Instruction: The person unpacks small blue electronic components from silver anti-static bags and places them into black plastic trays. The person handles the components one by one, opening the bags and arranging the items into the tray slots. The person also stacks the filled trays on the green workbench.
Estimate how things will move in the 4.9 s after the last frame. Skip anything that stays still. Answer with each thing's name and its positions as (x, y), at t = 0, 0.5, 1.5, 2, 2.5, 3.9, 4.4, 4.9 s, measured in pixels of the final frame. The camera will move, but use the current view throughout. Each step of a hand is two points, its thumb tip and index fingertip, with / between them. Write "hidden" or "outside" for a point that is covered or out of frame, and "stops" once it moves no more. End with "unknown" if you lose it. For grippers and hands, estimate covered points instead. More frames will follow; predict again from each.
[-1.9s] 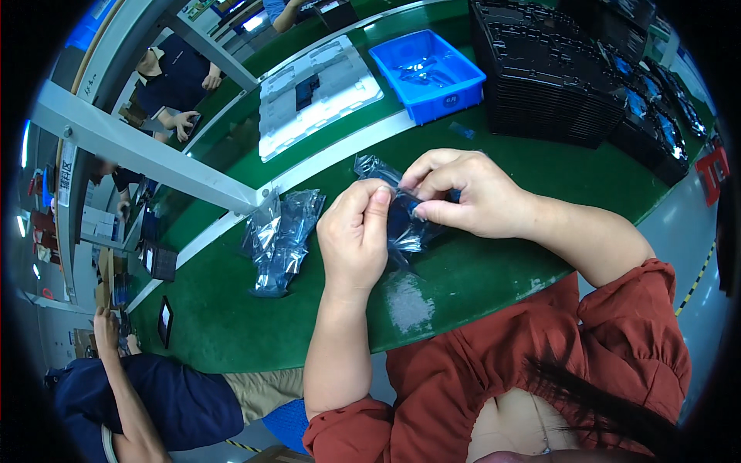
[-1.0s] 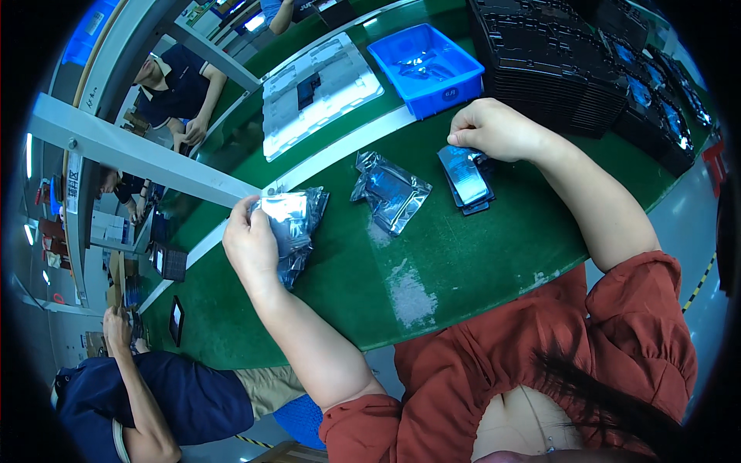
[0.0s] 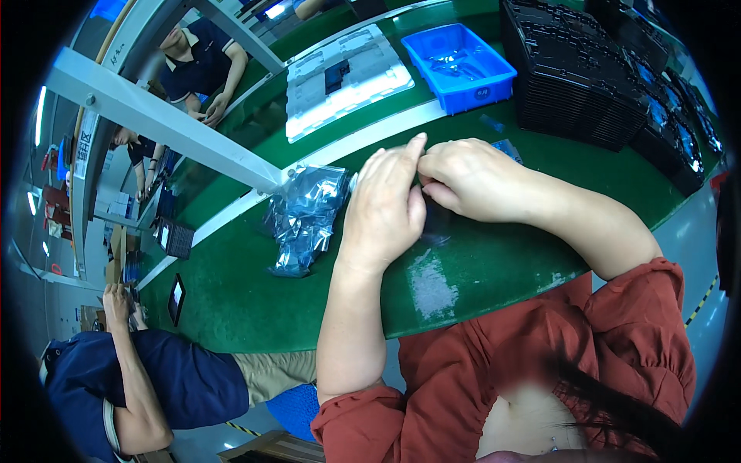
silver anti-static bag: (431, 214) (448, 223) (419, 212) (429, 197) (442, 207) hidden hidden hidden
pile of empty anti-static bags: (306, 218) (306, 218) (306, 218) (306, 218) (306, 218) (308, 219) (317, 226) (347, 263)
left hand: (413, 188)/(421, 141) (429, 193)/(428, 192) (389, 167)/(394, 178) (397, 161)/(397, 168) (419, 169)/(419, 171) (264, 206)/(249, 198) (354, 259)/(295, 208) (351, 289)/(337, 269)
right hand: (432, 188)/(437, 178) (452, 189)/(450, 179) (466, 282)/(482, 264) (446, 158)/(444, 153) (449, 190)/(446, 183) (375, 206)/(314, 161) (349, 251)/(345, 240) (383, 303)/(356, 291)

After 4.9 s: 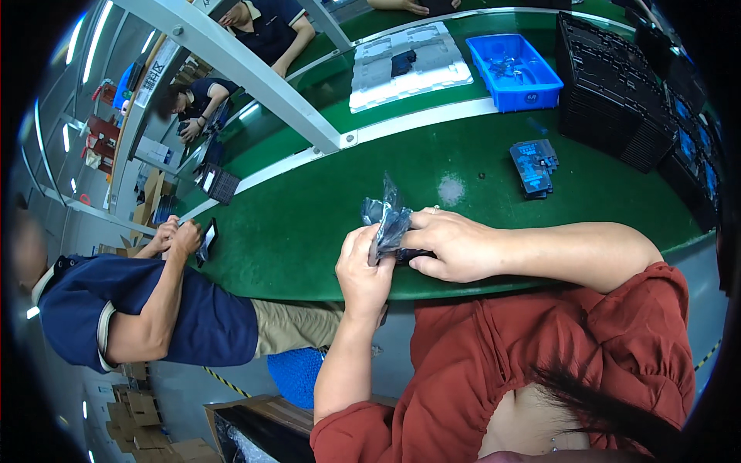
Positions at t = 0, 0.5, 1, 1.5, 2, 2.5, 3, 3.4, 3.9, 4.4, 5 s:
pile of empty anti-static bags: (388, 226) (260, 375) (265, 462) (265, 462) hidden hidden hidden hidden hidden hidden hidden
blue electronic component: hidden hidden hidden (293, 197) (320, 210) (350, 224) (371, 234) (432, 249) (512, 175) (532, 171) hidden
left hand: (388, 248)/(380, 225) (241, 378)/(230, 375) outside (299, 341)/(296, 336) (325, 207)/(310, 190) (345, 236)/(349, 220) (387, 252)/(353, 208) (412, 228)/(370, 174) (425, 143)/(407, 113) (459, 167)/(454, 143) (466, 166)/(461, 143)
right hand: (418, 261)/(394, 246) (443, 276)/(423, 268) (446, 287)/(427, 283) (462, 301)/(447, 294) (469, 304)/(445, 302) (465, 304)/(446, 302) (456, 277)/(436, 270) (451, 260)/(419, 220) (523, 200)/(495, 133) (435, 90)/(420, 63) (403, 84)/(398, 58)

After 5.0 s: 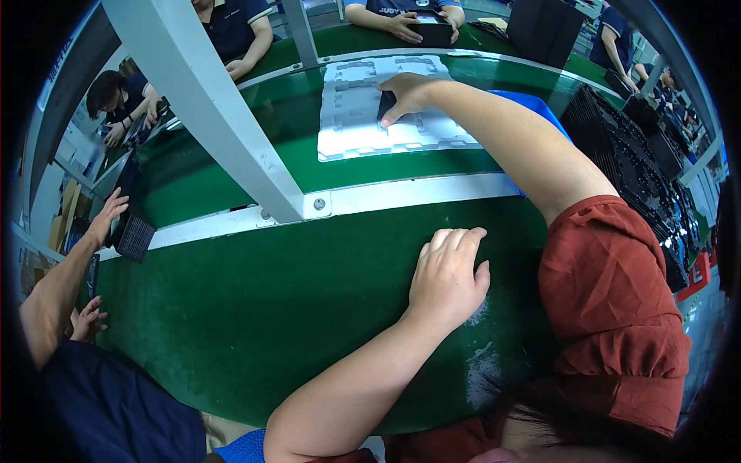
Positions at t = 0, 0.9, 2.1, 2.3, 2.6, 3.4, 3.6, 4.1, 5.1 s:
blue electronic component: (387, 105) (557, 285) hidden hidden hidden hidden hidden hidden hidden
handful of blue components: hidden hidden (668, 181) (666, 154) (641, 124) (612, 115) (612, 115) (612, 115) hidden
black plastic tray: (614, 139) (614, 139) (614, 139) (614, 139) (614, 139) (614, 139) (614, 139) (626, 159) (683, 196)
left hand: (481, 262)/(480, 233) (459, 254)/(462, 230) (428, 253)/(433, 236) (424, 253)/(430, 238) (427, 253)/(432, 239) (431, 250)/(436, 237) (428, 249)/(433, 235) (426, 244)/(433, 230) (420, 241)/(426, 228)
right hand: (387, 127)/(382, 91) (555, 306)/(543, 249) (654, 200)/(648, 143) (651, 174)/(643, 120) (628, 139)/(620, 98) (646, 128)/(652, 111) (650, 183)/(652, 172) (647, 191)/(652, 184) (696, 231)/(696, 216)

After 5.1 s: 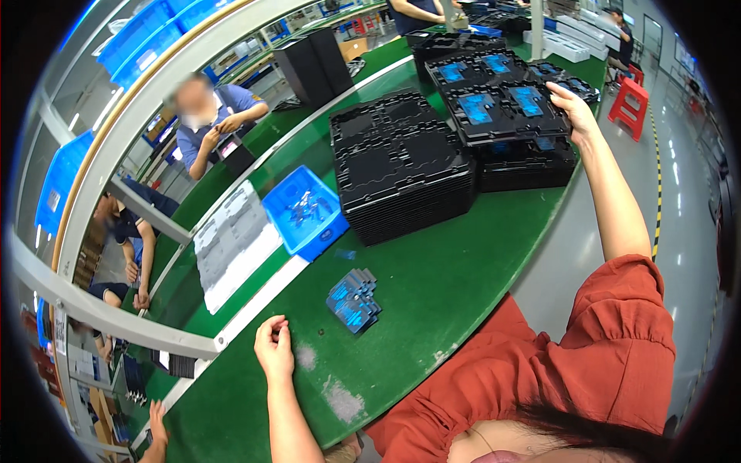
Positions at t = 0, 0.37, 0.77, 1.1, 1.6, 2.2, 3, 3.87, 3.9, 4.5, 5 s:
handful of blue components: hidden hidden hidden hidden (349, 299) (386, 133) (381, 94) (344, 128) (344, 128) (344, 128) hidden
black plastic tray: (496, 93) (511, 122) (503, 123) stops
black plastic tray: (396, 141) (396, 141) (396, 141) (396, 141) (396, 141) (396, 141) (396, 141) (396, 141) (396, 141) (397, 134) (414, 105)
right hand: (551, 98)/(544, 83) (559, 129)/(554, 114) (544, 136)/(542, 120) (380, 325)/(336, 294) (375, 310)/(328, 276) (401, 163)/(361, 118) (389, 116)/(367, 84) (360, 163)/(350, 141) (358, 157)/(349, 134) (450, 128)/(457, 115) (476, 87)/(470, 76)

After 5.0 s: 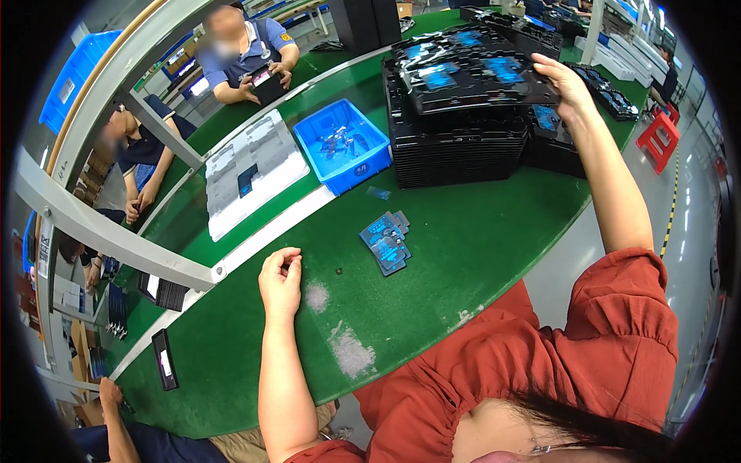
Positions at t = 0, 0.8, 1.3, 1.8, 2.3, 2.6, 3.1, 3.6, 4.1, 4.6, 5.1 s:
stack of blue components: (386, 242) (386, 242) (386, 242) (386, 242) (386, 242) (386, 242) (390, 257) (389, 254) (400, 255) (442, 84) (471, 63)
black plastic tray: (469, 67) (556, 109) stops
blue electronic component: (247, 179) (247, 179) (247, 179) (242, 182) (252, 200) (272, 224) (389, 253) hidden hidden hidden hidden
right hand: (536, 66)/(530, 55) (606, 130)/(603, 120) (576, 113)/(573, 92) (265, 211)/(246, 192) (260, 217)/(245, 192) (287, 240)/(249, 210) (406, 268)/(368, 232) (403, 269)/(367, 228) (415, 262)/(373, 221) (448, 111)/(421, 59) (479, 83)/(450, 43)

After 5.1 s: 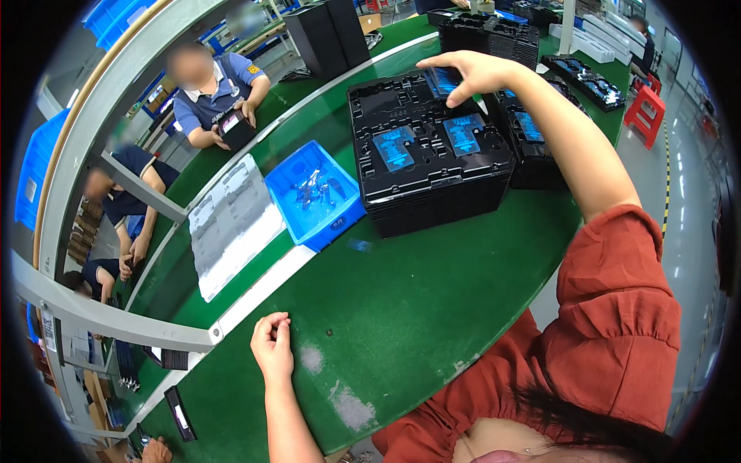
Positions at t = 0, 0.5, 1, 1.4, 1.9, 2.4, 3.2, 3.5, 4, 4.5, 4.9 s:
stack of blue components: (443, 81) (370, 97) (378, 102) hidden hidden hidden hidden hidden hidden hidden hidden
black plastic tray: (426, 137) (426, 137) (425, 131) (419, 120) (489, 77) (539, 110) (536, 119) stops
left hand: (283, 323)/(284, 316) (282, 325)/(284, 320) (284, 322)/(285, 316) (282, 318)/(284, 312) (282, 318)/(283, 312) (280, 318)/(281, 313) (283, 315)/(284, 309) (287, 316)/(285, 310) (219, 386)/(198, 393) (231, 388)/(206, 388) (240, 393)/(210, 403)
right hand: (456, 103)/(418, 62) (376, 115)/(351, 88) (474, 121)/(481, 99) (476, 107)/(474, 81) (549, 82)/(543, 65) (591, 131)/(587, 112) (419, 339)/(413, 327) (404, 421)/(357, 418) (416, 414)/(369, 410) stops

